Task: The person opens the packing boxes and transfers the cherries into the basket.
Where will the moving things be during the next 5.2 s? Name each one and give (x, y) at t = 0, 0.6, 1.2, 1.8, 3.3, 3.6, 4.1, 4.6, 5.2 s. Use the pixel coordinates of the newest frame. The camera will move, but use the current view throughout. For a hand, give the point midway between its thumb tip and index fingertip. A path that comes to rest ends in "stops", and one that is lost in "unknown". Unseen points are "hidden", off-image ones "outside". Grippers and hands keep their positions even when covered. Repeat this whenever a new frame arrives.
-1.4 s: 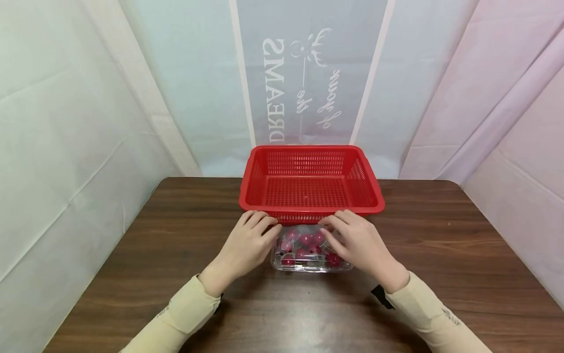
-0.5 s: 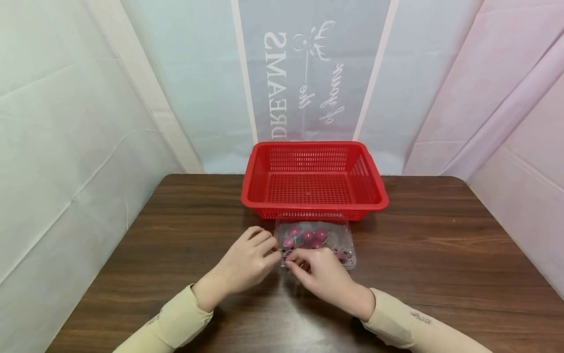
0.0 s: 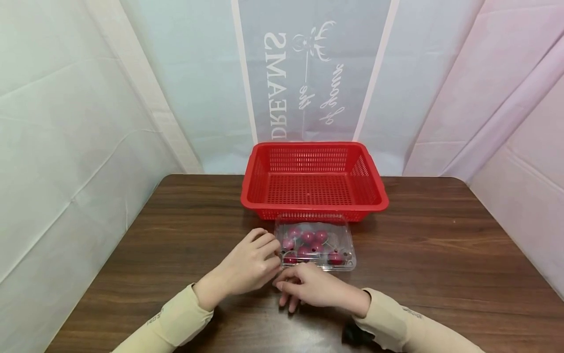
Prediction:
left hand: (279, 267) (279, 270) (283, 270) (283, 266) (285, 267) (284, 268) (306, 272) (343, 271) (363, 271)
right hand: (279, 292) (278, 282) (280, 278) (281, 279) (281, 281) (280, 285) (297, 300) (331, 300) (361, 290)

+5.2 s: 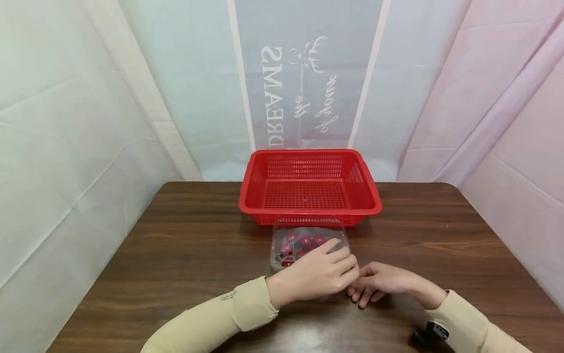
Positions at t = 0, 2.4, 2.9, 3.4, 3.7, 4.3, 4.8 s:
left hand: (357, 272) (360, 272) (363, 274) (362, 273) (354, 272) (337, 261) (332, 253)

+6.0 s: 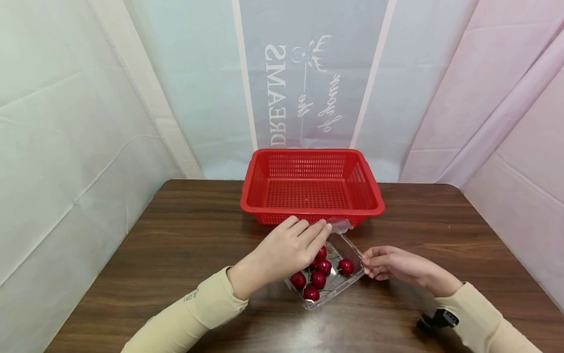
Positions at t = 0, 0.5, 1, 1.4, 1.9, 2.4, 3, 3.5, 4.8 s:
clear plastic clamshell box: (323, 265) (320, 268) (320, 270) (316, 269) (312, 268) (309, 265) (305, 266) stops
left hand: (329, 234) (319, 225) (302, 219) (284, 221) (268, 227) (259, 230) (249, 234) (241, 241) (242, 250)
right hand: (371, 266) (374, 265) (373, 261) (370, 255) (364, 249) (359, 241) (355, 237) stops

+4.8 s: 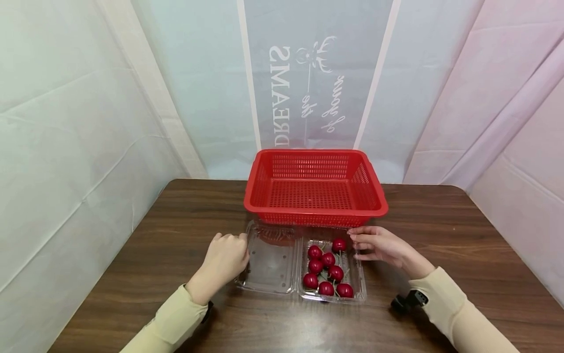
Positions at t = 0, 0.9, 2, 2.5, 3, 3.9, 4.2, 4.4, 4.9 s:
left hand: (245, 249) (253, 255) (270, 246) (293, 246) (305, 249) stops
right hand: (357, 238) (359, 233) (363, 230) (364, 231) (363, 231) (345, 258) (342, 263) (341, 267) (340, 270)

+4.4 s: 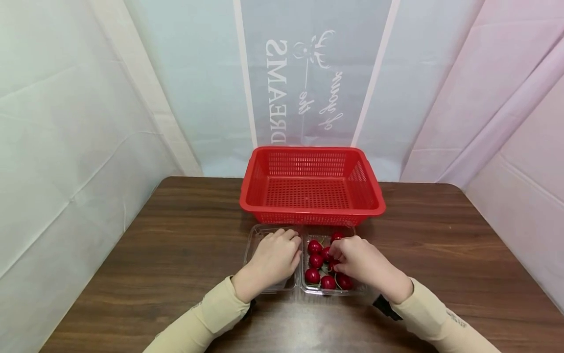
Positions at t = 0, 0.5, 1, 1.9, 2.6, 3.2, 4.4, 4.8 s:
red cherry with stem: (334, 266) (332, 266) (330, 264) (332, 256) (332, 231) (332, 208) (320, 185) (315, 180)
left hand: (302, 251) (302, 252) (302, 251) (303, 251) (303, 252) (303, 257) (304, 266) (304, 268)
right hand: (339, 267) (337, 270) (334, 269) (336, 260) (336, 234) (334, 210) (322, 186) (316, 181)

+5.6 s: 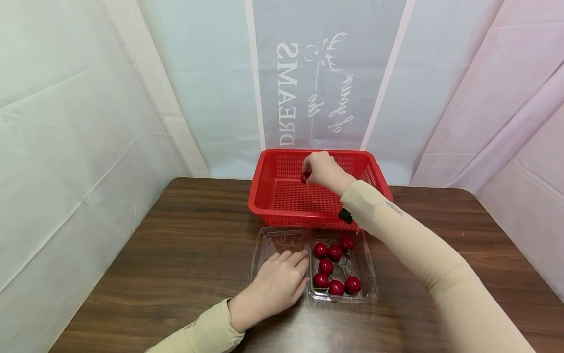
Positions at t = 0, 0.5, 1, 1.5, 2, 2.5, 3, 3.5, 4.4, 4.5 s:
red cherry with stem: (305, 177) (300, 173) (294, 172) (286, 173) (285, 180) (281, 185) (278, 190) (277, 195) stops
right hand: (309, 180) (303, 173) (297, 173) (290, 176) (288, 181) (285, 185) (280, 190) stops

